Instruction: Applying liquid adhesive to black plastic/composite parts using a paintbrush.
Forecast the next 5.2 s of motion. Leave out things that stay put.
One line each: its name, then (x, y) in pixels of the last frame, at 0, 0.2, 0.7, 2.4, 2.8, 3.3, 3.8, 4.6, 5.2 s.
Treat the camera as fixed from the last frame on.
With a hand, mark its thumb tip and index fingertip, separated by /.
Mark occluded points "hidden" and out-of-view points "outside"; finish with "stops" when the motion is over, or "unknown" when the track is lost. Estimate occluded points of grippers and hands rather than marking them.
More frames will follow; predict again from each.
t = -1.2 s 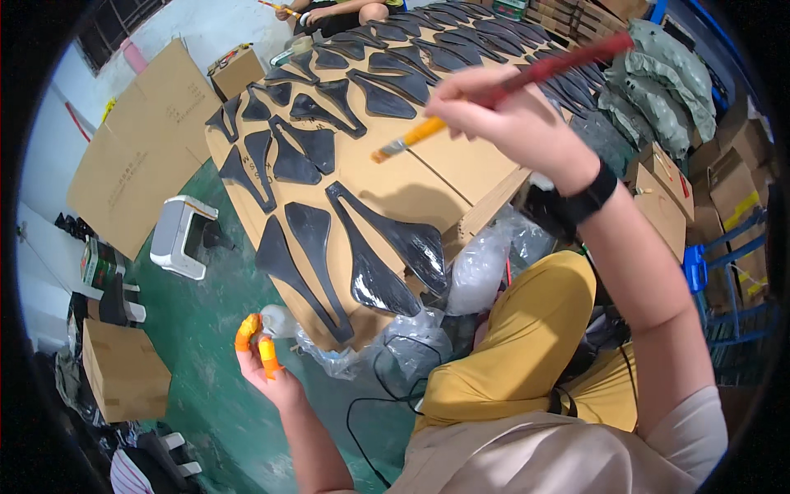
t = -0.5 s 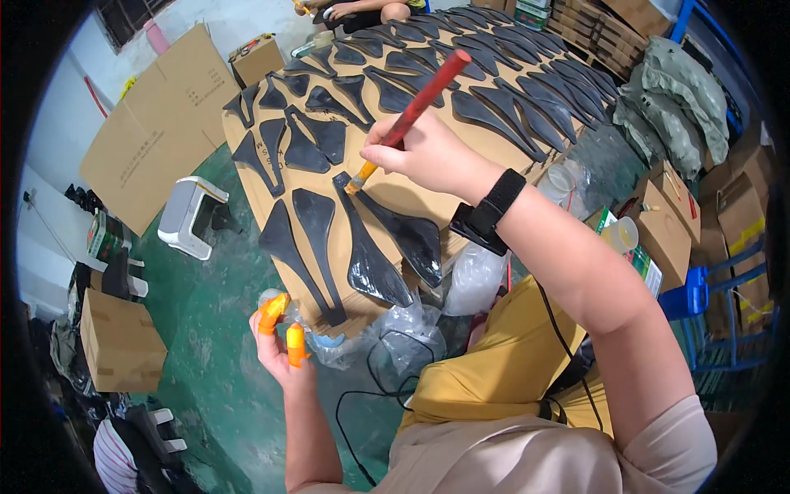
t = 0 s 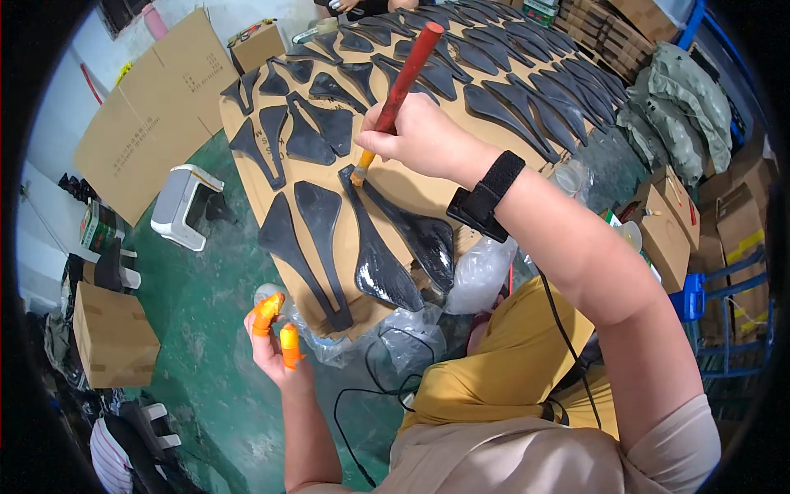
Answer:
red and yellow paintbrush: (394, 105) (392, 107) (389, 113) (618, 275) (621, 273) (604, 243) (532, 226) (522, 228) (532, 219)
left hand: (285, 324)/(273, 301) (282, 322)/(271, 301) (284, 321)/(277, 301) (408, 311)/(391, 266) (398, 304)/(379, 258) (401, 305)/(384, 257) (401, 309)/(383, 258) (415, 320)/(414, 275) (355, 345)/(313, 293)
right hand: (360, 140)/(372, 141) (359, 138)/(368, 140) (355, 150)/(364, 147) (612, 261)/(590, 261) (616, 259)/(594, 259) (575, 236)/(562, 232) (483, 237)/(475, 231) (474, 237)/(470, 235) (481, 222)/(473, 225)

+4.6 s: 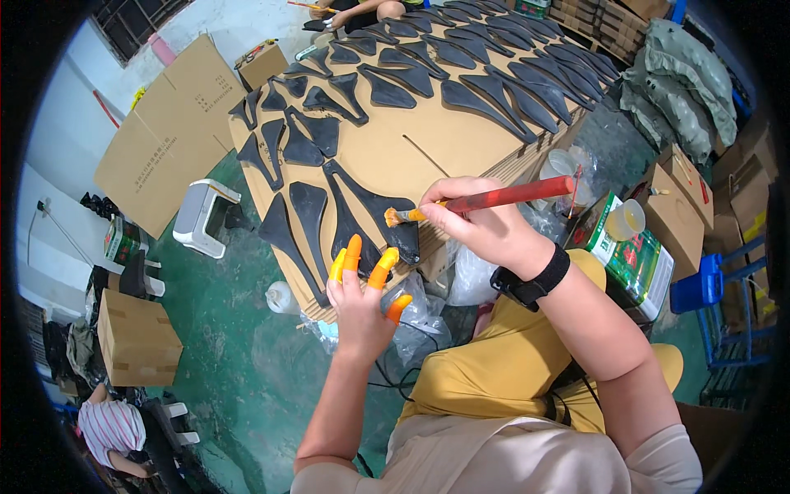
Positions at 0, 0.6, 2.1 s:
red and yellow paintbrush: (480, 200) (487, 190) (718, 274)
left hand: (400, 301)/(391, 256) (327, 314)/(296, 270) (609, 249)/(611, 209)
right hand: (430, 212)/(431, 212) (432, 196)/(432, 202) (715, 258)/(707, 257)

